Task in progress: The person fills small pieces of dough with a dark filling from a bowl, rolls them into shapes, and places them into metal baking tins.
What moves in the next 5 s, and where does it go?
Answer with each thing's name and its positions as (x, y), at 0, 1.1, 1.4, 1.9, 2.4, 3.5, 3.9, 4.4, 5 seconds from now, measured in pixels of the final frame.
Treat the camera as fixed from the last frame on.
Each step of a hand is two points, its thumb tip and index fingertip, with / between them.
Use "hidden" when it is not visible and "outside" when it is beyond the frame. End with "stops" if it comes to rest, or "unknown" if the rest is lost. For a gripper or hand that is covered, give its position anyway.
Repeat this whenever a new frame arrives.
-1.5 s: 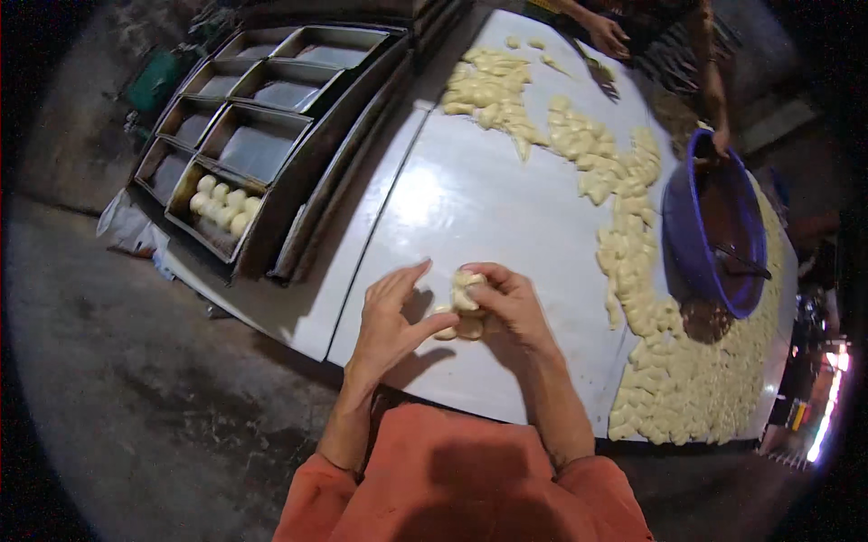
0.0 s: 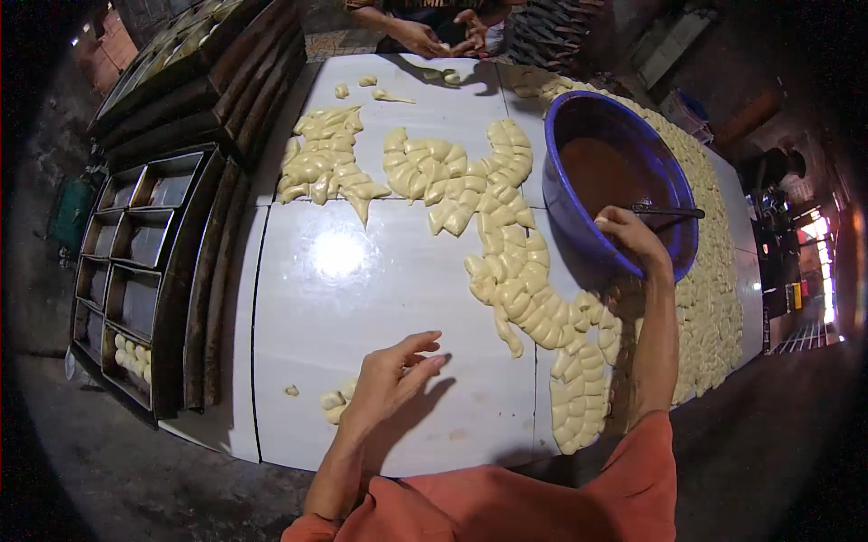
small filled dough roll: (602, 221) (394, 317) (394, 321) (395, 323) (404, 341) (393, 373) stops
bunch of filled dough rolls: (336, 401) (336, 401) (336, 401) (336, 401) (336, 401) (340, 402) (345, 400) (312, 416) (312, 416)
left hand: (439, 360)/(435, 335) (389, 315)/(394, 301) (397, 309)/(402, 296) (399, 326)/(400, 313) (408, 332)/(421, 328) (402, 402)/(385, 360) (380, 383)/(378, 361) (372, 389)/(363, 365) (406, 422)/(394, 379)
right hand: (596, 224)/(595, 225) (396, 337)/(396, 300) (401, 314)/(403, 310) (406, 340)/(401, 328) (413, 324)/(426, 323) (413, 392)/(404, 358) (414, 379)/(411, 348) (404, 409)/(400, 399) (409, 386)/(407, 383)

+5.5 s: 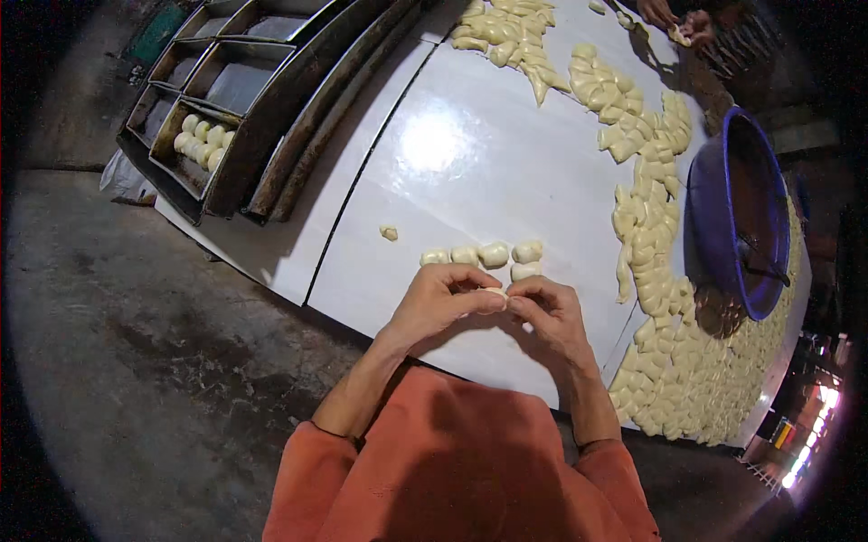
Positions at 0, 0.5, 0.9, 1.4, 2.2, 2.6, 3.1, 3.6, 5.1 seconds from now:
small filled dough roll: (528, 252) (528, 252) (525, 251) (494, 254) (446, 208) hidden hidden hidden (283, 74)
small filled dough roll: (495, 294) (495, 285) (496, 273) (464, 280) hidden hidden hidden hidden (250, 89)
bunch of filled dough rolls: (464, 256) (464, 256) (475, 261) (447, 268) (218, 265) (183, 69) (217, 82) (239, 82) (233, 83)
left hand: (500, 294)/(500, 290) (475, 257)/(470, 238) (500, 290)/(496, 244) (458, 307)/(457, 229) (292, 300)/(309, 252) (225, 93)/(245, 63) (239, 102)/(251, 78) (260, 88)/(273, 73) (257, 52)/(256, 39)
right hand: (512, 301)/(506, 299) (504, 300)/(505, 282) (503, 300)/(526, 244) (489, 301)/(486, 242) (441, 242)/(449, 198) (232, 82)/(249, 47) (271, 97)/(277, 74) (289, 98)/(297, 77) (449, 130)/(454, 158)

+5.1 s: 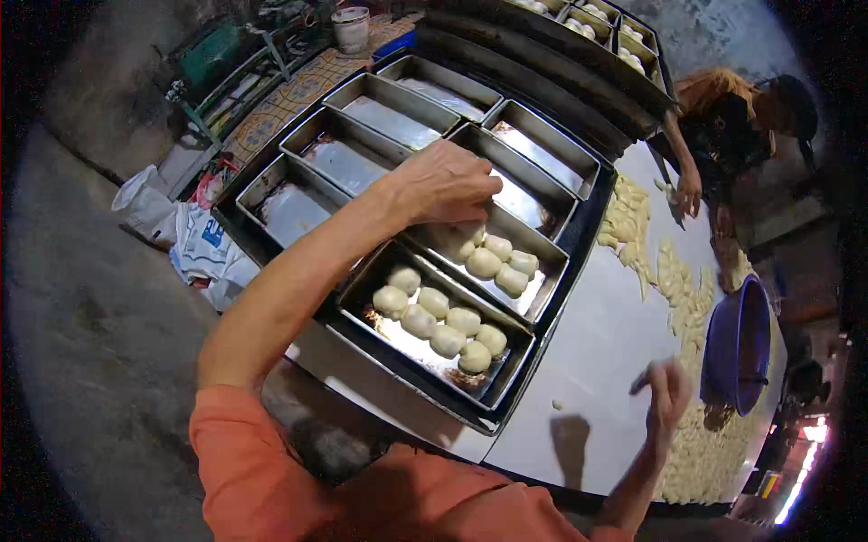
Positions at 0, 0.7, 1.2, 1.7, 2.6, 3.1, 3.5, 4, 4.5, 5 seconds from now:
clump of cut dough pieces: (639, 264) (639, 264) (639, 264) (639, 264) (639, 264) (639, 264) (631, 254) (656, 305) (623, 388) (639, 388)
flat torn dough piece: hidden hidden hidden hidden hidden hidden hidden (633, 304) (570, 386) (590, 379)
left hand: (482, 210)/(484, 193) (446, 171)/(450, 164) (203, 367)/(200, 359) (290, 407)/(284, 413) (526, 428)/(516, 405) (625, 281)/(613, 259) (630, 261)/(620, 244) (639, 316)/(635, 308) (579, 393)/(566, 385) (606, 391)/(599, 350)
right hand: (650, 363)/(644, 377) (525, 519)/(524, 526) (545, 497)/(549, 502) (594, 422)/(591, 423) (608, 419)/(589, 415) (650, 296)/(649, 292) (636, 255)/(640, 258) (657, 308)/(653, 306) (624, 400)/(622, 395) (636, 354)/(636, 346)

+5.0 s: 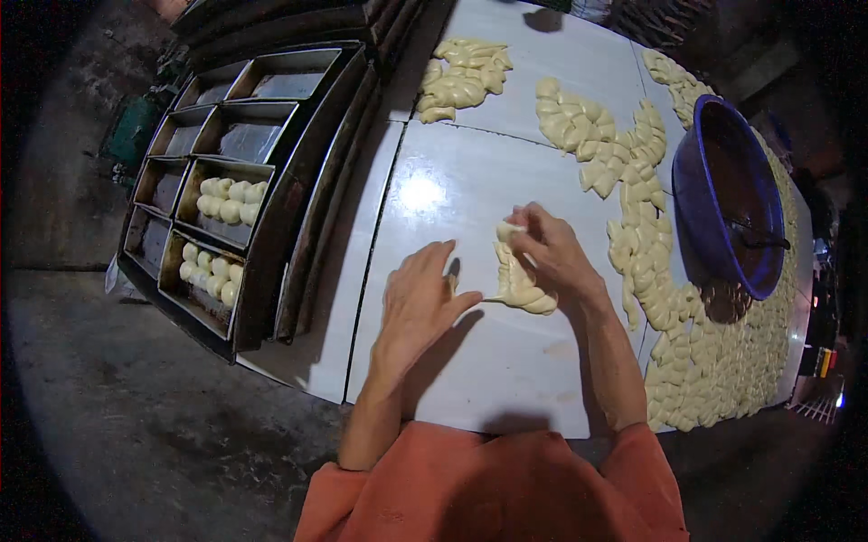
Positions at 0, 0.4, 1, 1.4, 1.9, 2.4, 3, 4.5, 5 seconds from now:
flat torn dough piece: (452, 285) (434, 294) stops
small dough piece: (509, 232) (552, 243) (602, 239) (580, 262) (644, 284) (718, 220) (718, 242) (510, 311) (493, 353)
left hand: (476, 296)/(447, 244) (528, 259)/(519, 253) (529, 272)/(508, 220) (572, 268)/(570, 252) (670, 306)/(650, 230) (597, 279)/(591, 260) (639, 289)/(633, 278) (508, 314)/(517, 298) (464, 327)/(451, 304)
right hand: (519, 234)/(520, 223) (548, 250)/(545, 232) (619, 246)/(603, 224) (581, 267)/(581, 251) (669, 272)/(658, 259) (714, 216)/(712, 217) (733, 223)/(726, 219) (521, 291)/(522, 295) (506, 354)/(509, 340)

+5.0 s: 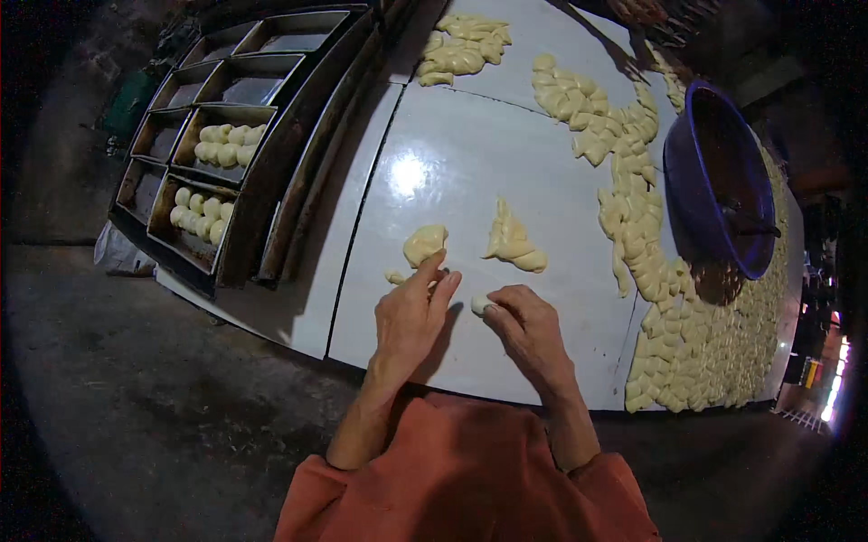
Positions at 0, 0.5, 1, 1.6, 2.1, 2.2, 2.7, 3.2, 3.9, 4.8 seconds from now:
clump of cut dough pieces: (511, 243) (509, 243) (532, 250) (500, 218) (523, 240) stops
small dough piece: hidden (520, 225) (553, 232) (560, 241) (585, 233) (587, 242) (645, 260) (724, 206) (722, 197) (529, 215)
left hand: (453, 276)/(439, 256) (499, 232)/(506, 195) (530, 257)/(524, 233) (540, 259)/(540, 247) (582, 262)/(570, 210) (579, 255)/(573, 224) (665, 283)/(656, 212) (625, 268)/(621, 248) (625, 264)/(619, 253) (523, 216)/(524, 208)
right hand: (494, 309)/(497, 296) (518, 233)/(524, 236) (544, 241)/(543, 233) (546, 252)/(550, 243) (596, 239)/(589, 217) (592, 240)/(589, 223) (650, 259)/(648, 240) (732, 194)/(729, 195) (730, 175)/(725, 180) (522, 230)/(522, 222)

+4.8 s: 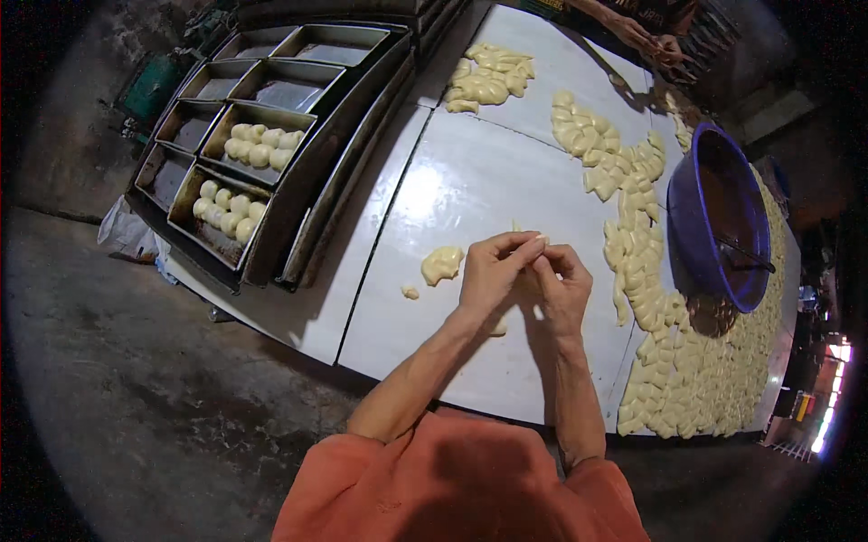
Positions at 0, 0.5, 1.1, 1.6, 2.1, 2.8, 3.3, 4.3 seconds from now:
clump of cut dough pieces: (515, 228) (515, 228) (515, 228) (515, 228) (526, 264) (517, 238) (515, 251) (515, 251)
small dough piece: (498, 328) (498, 328) (498, 328) (476, 338) stops
small dough piece: (540, 244) (527, 258) (510, 299) (482, 326) hidden hidden hidden (485, 328)
small dough piece: hidden hidden (538, 283) (538, 283) (548, 284) (564, 299) (589, 289) (730, 248)
left hand: (534, 244)/(535, 238) (518, 259)/(525, 250) (511, 288)/(516, 284) (482, 349)/(481, 309) (535, 285)/(547, 254) (544, 290)/(550, 280) (586, 303)/(579, 284) (619, 312)/(619, 290)
right hand: (533, 258)/(532, 251) (531, 267)/(537, 253) (519, 312)/(522, 296) (490, 327)/(488, 317) (539, 281)/(550, 260) (570, 296)/(571, 291) (597, 292)/(597, 277) (737, 240)/(733, 240)

